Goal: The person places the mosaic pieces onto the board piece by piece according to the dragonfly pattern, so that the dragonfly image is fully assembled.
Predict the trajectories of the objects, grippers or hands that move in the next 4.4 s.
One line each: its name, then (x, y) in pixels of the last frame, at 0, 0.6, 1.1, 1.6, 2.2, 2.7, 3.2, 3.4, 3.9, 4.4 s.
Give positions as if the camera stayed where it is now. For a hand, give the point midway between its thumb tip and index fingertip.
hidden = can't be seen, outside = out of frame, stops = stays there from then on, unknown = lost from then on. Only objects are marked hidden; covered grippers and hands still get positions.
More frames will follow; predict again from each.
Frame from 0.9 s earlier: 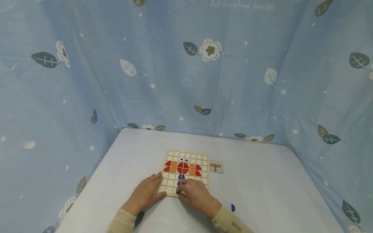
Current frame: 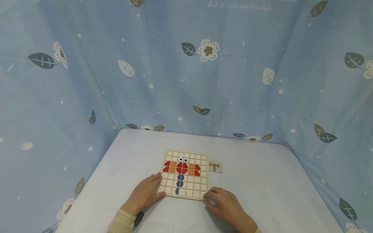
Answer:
blue semicircle mosaic piece: (232, 207) (232, 207) (232, 207) (232, 206) (231, 205) (229, 203) (224, 197) (219, 195) (206, 185) (199, 182)
right hand: (204, 204) (224, 207) (232, 210) (231, 214) (230, 213) (227, 210) (222, 203) (218, 200) (204, 189) (196, 185)

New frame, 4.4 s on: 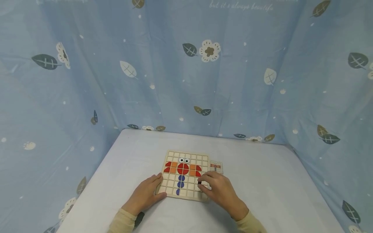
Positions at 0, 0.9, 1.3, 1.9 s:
blue semicircle mosaic piece: (199, 183) (185, 190) (183, 192) (181, 192)
right hand: (197, 186) (181, 195) (179, 198) (178, 198)

